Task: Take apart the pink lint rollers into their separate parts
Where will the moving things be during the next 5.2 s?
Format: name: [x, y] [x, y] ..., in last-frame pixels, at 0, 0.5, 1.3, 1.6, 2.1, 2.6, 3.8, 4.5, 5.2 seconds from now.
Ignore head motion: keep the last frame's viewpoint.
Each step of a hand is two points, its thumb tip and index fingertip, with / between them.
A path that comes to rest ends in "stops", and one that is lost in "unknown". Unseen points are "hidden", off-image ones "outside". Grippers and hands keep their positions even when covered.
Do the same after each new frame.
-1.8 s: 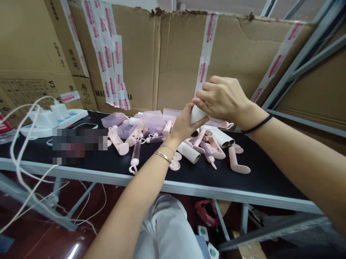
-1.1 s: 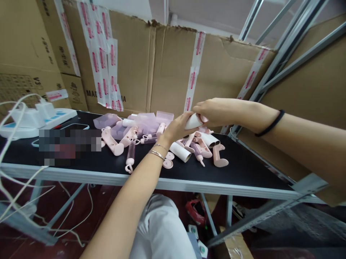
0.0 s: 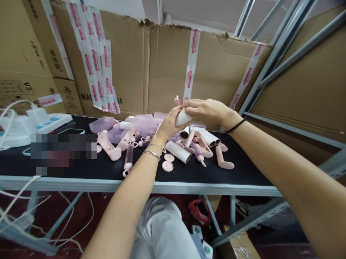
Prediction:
white lint roll: [183, 117] [184, 124] [169, 115] [168, 115] [173, 119] [180, 123] [179, 124] [182, 125] [182, 126]
pink lint roller frame: [178, 104] [184, 107] [171, 106] [169, 106] [175, 112] hidden hidden hidden hidden
clear-handled screwdriver: hidden hidden hidden hidden [210, 117] [211, 121] [209, 127] [216, 124] [212, 131]
left hand: [187, 124]/[185, 108] [189, 132]/[188, 114] [177, 117]/[168, 114] [176, 117]/[167, 115] [179, 123]/[170, 118] [183, 127]/[180, 115] [181, 129]/[182, 117] [184, 130]/[184, 117] [184, 131]/[186, 119]
right hand: [190, 114]/[185, 113] [198, 113]/[189, 112] [196, 135]/[190, 137] [188, 140]/[180, 139] [209, 113]/[207, 110] [208, 114]/[201, 114] [193, 124]/[197, 125] [210, 115]/[196, 118] [195, 121]/[195, 125]

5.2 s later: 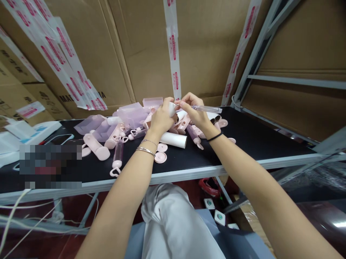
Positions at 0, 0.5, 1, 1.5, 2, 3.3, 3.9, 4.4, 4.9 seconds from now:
white lint roll: [170, 109] [169, 111] [156, 108] [154, 109] [149, 108] [151, 107] [151, 106] [144, 107] [141, 107]
pink lint roller frame: hidden hidden [167, 121] [165, 120] [163, 120] [165, 119] [165, 119] [165, 119] [180, 117]
clear-handled screwdriver: [202, 109] [196, 115] [195, 112] [194, 114] [192, 116] [191, 116] [195, 112] [179, 121] [189, 107]
white lint roll: [174, 140] [174, 140] [174, 140] [174, 140] [174, 140] [174, 140] [174, 140] [174, 140] [193, 146]
round pink end cap: hidden hidden hidden [165, 114] [161, 113] [163, 114] hidden hidden [170, 137]
left hand: [174, 115]/[174, 100] [174, 116]/[173, 102] [157, 97]/[147, 96] [149, 96]/[144, 101] [143, 95]/[139, 101] [141, 94]/[138, 100] [144, 95]/[138, 99] [143, 102]/[127, 103] [139, 105]/[125, 99]
right hand: [179, 101]/[182, 106] [175, 108]/[180, 111] [177, 107]/[180, 109] [171, 111]/[173, 112] [170, 115]/[172, 116] [170, 113]/[171, 113] [171, 113]/[174, 115] [175, 120]/[177, 117] [191, 107]/[194, 105]

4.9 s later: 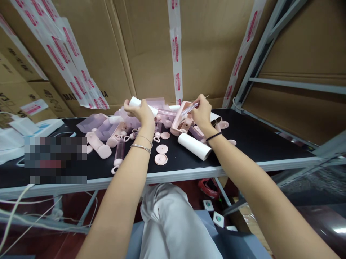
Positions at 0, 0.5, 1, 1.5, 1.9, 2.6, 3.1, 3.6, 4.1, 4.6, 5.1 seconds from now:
white lint roll: [143, 107] [145, 111] [148, 118] [138, 135] stops
pink lint roller frame: [181, 117] [184, 103] [187, 113] [174, 108] [174, 109] [175, 108] [179, 112] [180, 114] [180, 116] [171, 107] [170, 108]
clear-handled screwdriver: [190, 108] [197, 105] [198, 105] [222, 103] [204, 108] [206, 109] [211, 106] [211, 103] [207, 99] [203, 110] [204, 113]
white lint roll: [194, 146] [201, 148] [200, 148] [196, 149] stops
left hand: [141, 105]/[127, 98] [166, 110]/[163, 94] [180, 117]/[184, 108] [171, 109]/[173, 107] [174, 110]/[174, 109] [177, 107]/[174, 109] [176, 109]/[177, 109] [176, 113]/[174, 111] [177, 112]/[174, 111] [168, 106]/[168, 104] [170, 106]/[167, 104]
right hand: [192, 108]/[195, 106] [197, 96]/[203, 102] [193, 94]/[197, 95] [200, 90]/[189, 95] [175, 105]/[183, 111] [176, 105]/[185, 111] [180, 107]/[188, 113] [182, 109]/[188, 114] [179, 108]/[187, 113] [178, 101]/[187, 105] [182, 100]/[183, 104]

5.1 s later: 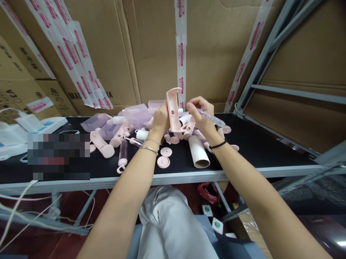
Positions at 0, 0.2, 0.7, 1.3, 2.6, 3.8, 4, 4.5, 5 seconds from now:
clear-handled screwdriver: [208, 117] [207, 118] [206, 118] [204, 121] [207, 111] [202, 111] [201, 111] [204, 108] [205, 111]
left hand: [174, 108]/[171, 106] [173, 108]/[171, 106] [175, 107]/[171, 105] [173, 111]/[172, 108] [175, 108]/[175, 109] [170, 112]/[173, 112] [170, 114]/[173, 112] [173, 116]/[176, 115] [175, 114]/[177, 115]
right hand: [187, 103]/[187, 107] [182, 110]/[183, 113] [180, 111]/[185, 115] [179, 115]/[186, 118] [180, 110]/[187, 113] [184, 112]/[188, 112] [185, 113]/[188, 114] [188, 111]/[188, 113] [181, 111]/[187, 114]

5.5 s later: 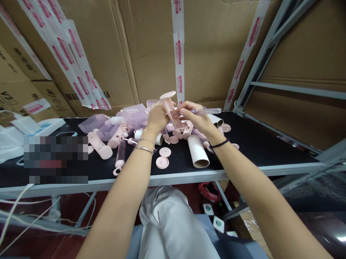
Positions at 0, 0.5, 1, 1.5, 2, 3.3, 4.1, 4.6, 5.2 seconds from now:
pink lint roller frame: [172, 112] [171, 110] [183, 98] [178, 102] [166, 99] [169, 105] [170, 106] [173, 107] [169, 106]
clear-handled screwdriver: [203, 112] [196, 117] [199, 115] [196, 114] [180, 112] [176, 118] [173, 116] stops
white lint roll: [198, 152] [198, 152] [198, 152] [198, 152] [198, 152] [198, 152] [190, 154] stops
left hand: [174, 112]/[175, 108] [169, 110]/[170, 107] [174, 100]/[176, 107] [181, 104]/[184, 111] [177, 110]/[172, 108] [174, 117]/[172, 118] [173, 114]/[170, 118] [172, 112]/[172, 118] [172, 119]/[171, 120]
right hand: [178, 110]/[178, 114] [175, 110]/[176, 114] [186, 103]/[185, 105] [182, 105]/[185, 108] [186, 104]/[178, 99] [177, 116]/[173, 117] [178, 123]/[172, 121] [178, 121]/[173, 122] [177, 119]/[176, 120]

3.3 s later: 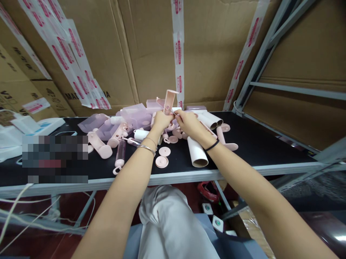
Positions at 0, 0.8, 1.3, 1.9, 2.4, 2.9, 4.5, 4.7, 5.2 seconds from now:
clear-handled screwdriver: [176, 117] [173, 116] [172, 116] [172, 116] [172, 115] [171, 115] [167, 115] stops
white lint roll: [198, 152] [189, 154] [186, 155] [187, 154] [182, 154] stops
right hand: [177, 116]/[173, 116] [178, 123]/[172, 121] [177, 121]/[173, 122] [177, 118]/[175, 120] [177, 122]/[176, 121] [178, 120]/[174, 120] [170, 119]/[171, 121] stops

